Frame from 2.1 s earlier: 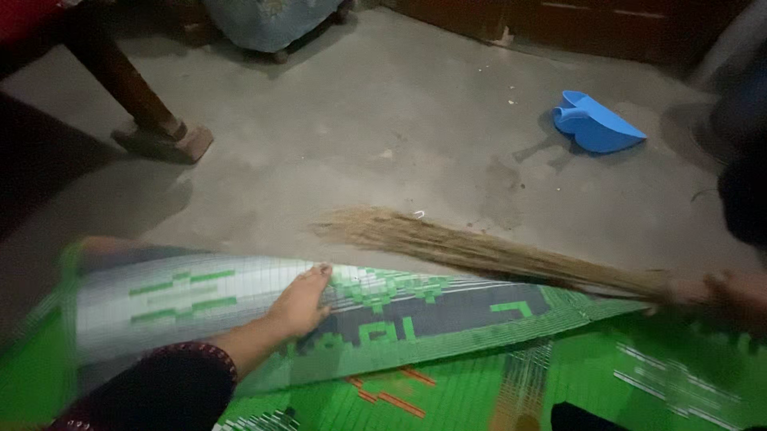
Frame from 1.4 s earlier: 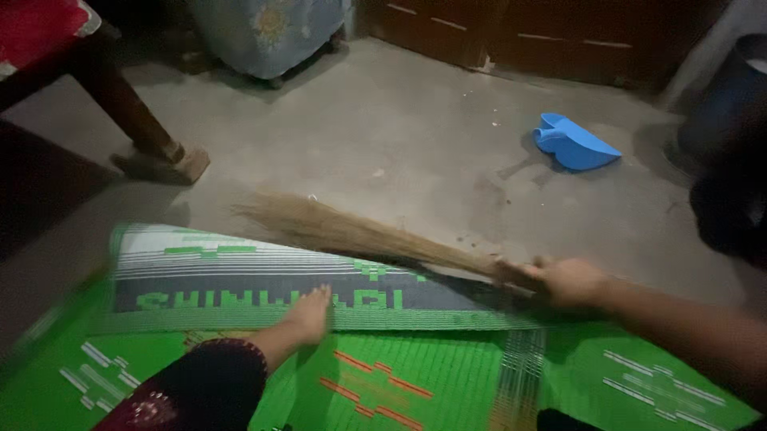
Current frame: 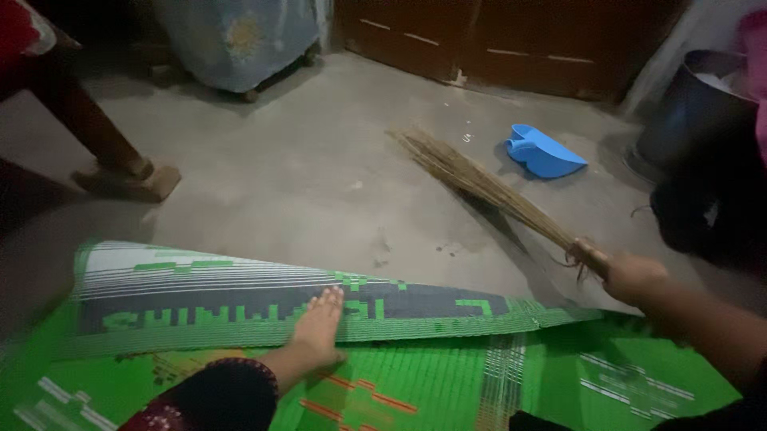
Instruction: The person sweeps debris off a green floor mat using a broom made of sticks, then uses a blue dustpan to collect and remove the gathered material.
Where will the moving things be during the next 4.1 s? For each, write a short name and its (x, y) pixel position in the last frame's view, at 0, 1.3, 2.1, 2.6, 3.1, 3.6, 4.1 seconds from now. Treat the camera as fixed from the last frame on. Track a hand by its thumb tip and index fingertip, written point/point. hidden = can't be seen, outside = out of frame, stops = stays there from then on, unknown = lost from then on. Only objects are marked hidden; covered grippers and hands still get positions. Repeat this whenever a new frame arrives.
stick broom: (515, 207) (453, 240) (406, 243) (404, 200) (253, 209) (466, 204) (433, 220)
green patterned floor mat: (372, 365) (337, 385) outside stops
left hand: (344, 358)/(338, 290) (314, 231)/(316, 192) (152, 250)/(142, 208) (109, 286)/(96, 245) (105, 337)/(84, 297) (205, 272)/(200, 236) (207, 263)/(212, 221)
right hand: (597, 283)/(587, 253) (547, 323)/(525, 277) (477, 277)/(474, 257) (441, 262)/(438, 217) (293, 233)/(277, 214) (469, 239)/(479, 218) (468, 267)/(469, 253)

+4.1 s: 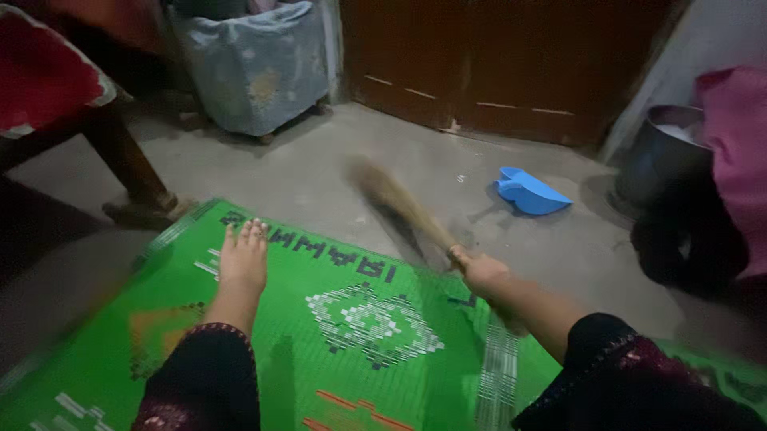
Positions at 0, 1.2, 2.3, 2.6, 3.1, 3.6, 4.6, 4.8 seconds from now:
stick broom: (431, 230) (484, 187) (597, 152) (631, 153) (632, 199) (617, 293) (555, 280) (552, 270)
blue plastic dustpan: (531, 193) (531, 193) (531, 193) (531, 193) (531, 193) (531, 193) (499, 182) (493, 170)
left hand: (259, 253)/(263, 222) (290, 208)/(289, 152) (451, 274)/(477, 138) (433, 248)/(440, 158) (478, 189)/(476, 128) (464, 247)/(475, 197) (478, 197)/(459, 179) (478, 190)/(466, 192)
right hand: (460, 268)/(461, 257) (535, 238)/(519, 189) (726, 307)/(761, 269) (644, 312)/(688, 265) (643, 328)/(670, 274) (613, 357)/(637, 329) (564, 329)/(567, 329) (555, 317)/(552, 324)

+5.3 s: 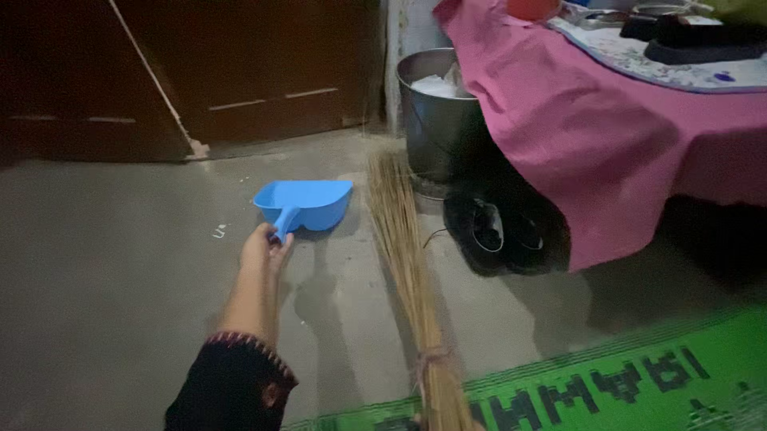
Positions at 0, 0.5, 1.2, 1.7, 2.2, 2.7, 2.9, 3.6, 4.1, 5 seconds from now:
stick broom: (416, 299) (418, 314) (436, 311) (377, 361) (397, 281) (371, 287) (377, 283) (376, 412) (329, 279) (352, 243)
blue plastic dustpan: (302, 205) (254, 280) (175, 383) (177, 418) outside (108, 430) (128, 408) (140, 390) (116, 418) outside
left hand: (269, 224)/(275, 229) (134, 396)/(157, 382) outside outside outside outside outside outside outside outside
right hand: (462, 377)/(436, 367) (468, 385)/(423, 382) (470, 421)/(471, 360) outside/(406, 371) (458, 368)/(450, 301) (486, 349)/(427, 293) (537, 367)/(478, 297) outside (439, 355)/(418, 299) (499, 288)/(445, 241)

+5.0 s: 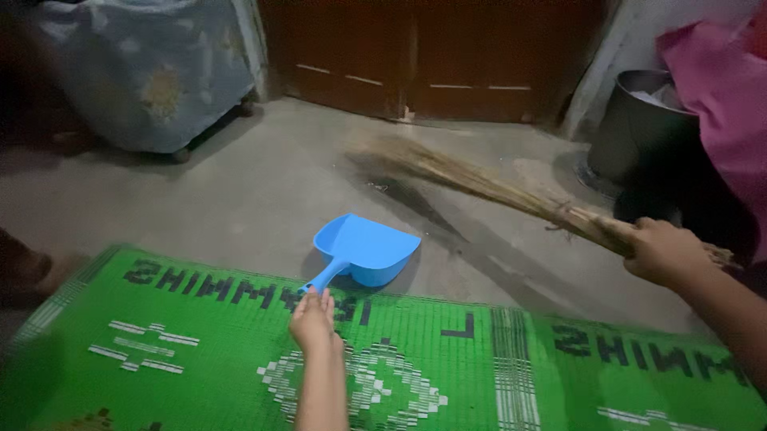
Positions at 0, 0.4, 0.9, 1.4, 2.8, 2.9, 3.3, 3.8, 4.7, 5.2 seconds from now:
stick broom: (527, 201) (484, 186) (492, 196) (562, 217) (535, 244) (537, 247) (560, 221) (538, 264) (526, 260) (506, 279)
blue plastic dustpan: (363, 250) (354, 254) (323, 259) (327, 250) (330, 247) (330, 249) (336, 246) (332, 242) (335, 237) (272, 245)
left hand: (311, 291)/(314, 291) (292, 297)/(297, 295) (265, 305)/(270, 306) (284, 288)/(288, 282) (303, 284)/(301, 285) (304, 284)/(301, 284) (313, 291)/(301, 286) (310, 285)/(301, 279) (287, 277)/(303, 278) (242, 283)/(256, 285)
right hand: (629, 257)/(598, 217) (538, 223)/(514, 192) (605, 224)/(551, 200) (639, 255)/(627, 232) (675, 279)/(623, 257) (678, 282)/(629, 259) (736, 292)/(684, 244) (659, 329)/(615, 283) (636, 363)/(628, 323) (608, 381)/(590, 337)

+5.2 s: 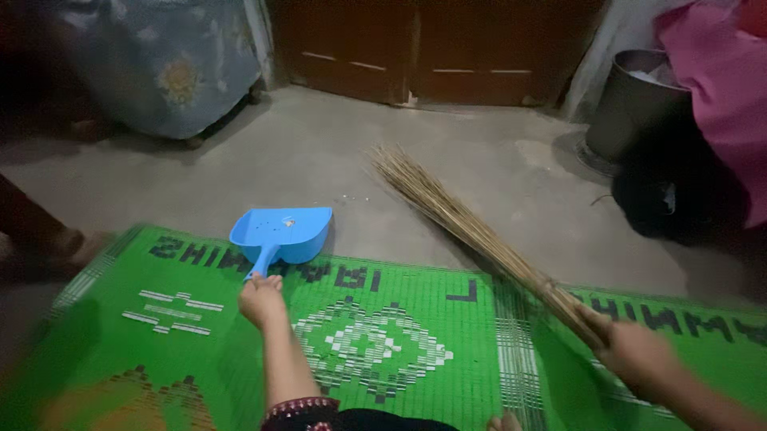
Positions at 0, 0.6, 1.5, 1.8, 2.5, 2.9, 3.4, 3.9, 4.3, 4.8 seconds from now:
stick broom: (503, 257) (501, 250) (491, 238) (498, 226) (484, 230) (436, 248) (452, 243) (518, 256) (528, 271) (520, 239)
blue plastic dustpan: (280, 236) (271, 236) (263, 241) (264, 245) (244, 247) (147, 249) (186, 227) (261, 211) (306, 207) (354, 232)
left hand: (255, 273)/(268, 274) (201, 266)/(207, 274) (196, 272)/(201, 281) (188, 278)/(196, 286) (165, 297)/(180, 298) (120, 324)/(134, 318) (162, 312)/(186, 311) (215, 285)/(237, 288) (218, 270)/(234, 277) (244, 268)/(260, 276)
right hand: (601, 345)/(584, 306) (620, 305)/(581, 267) (615, 263)/(579, 243) (606, 267)/(578, 239) (603, 282)/(579, 249) (545, 313)/(533, 280) (546, 304)/(511, 265) (614, 330)/(582, 299) (635, 336)/(601, 302) (606, 323)/(613, 295)

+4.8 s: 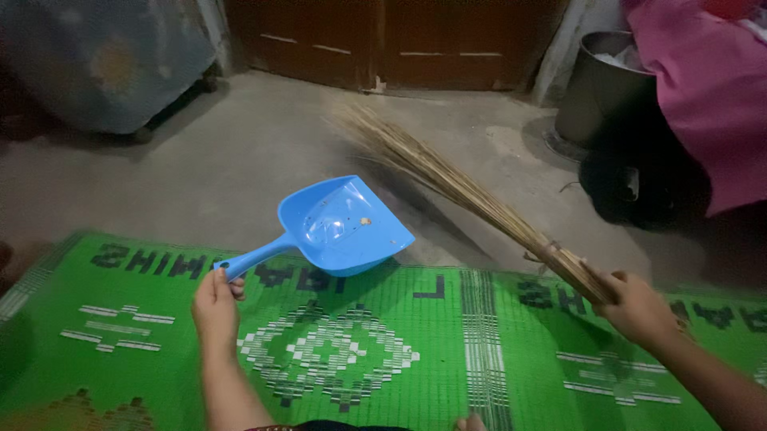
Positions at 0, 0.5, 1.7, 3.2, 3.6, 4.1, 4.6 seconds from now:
stick broom: (509, 225) (498, 232) (499, 238) (501, 241) (507, 232) (518, 226) (560, 226)
blue plastic dustpan: (338, 227) (339, 232) (316, 218) (345, 197) (297, 222) (315, 230) (322, 228)
left hand: (220, 272)/(238, 279) (222, 273)/(236, 276) (174, 293)/(187, 291) (213, 279)/(232, 276) (206, 291)/(220, 291) (261, 275)/(271, 273) (278, 273)/(287, 275)
right hand: (597, 308)/(603, 280) (531, 301)/(553, 274) (521, 298)/(544, 272) (523, 299)/(549, 265) (552, 289)/(547, 252) (584, 268)/(557, 234) (605, 248)/(566, 220)

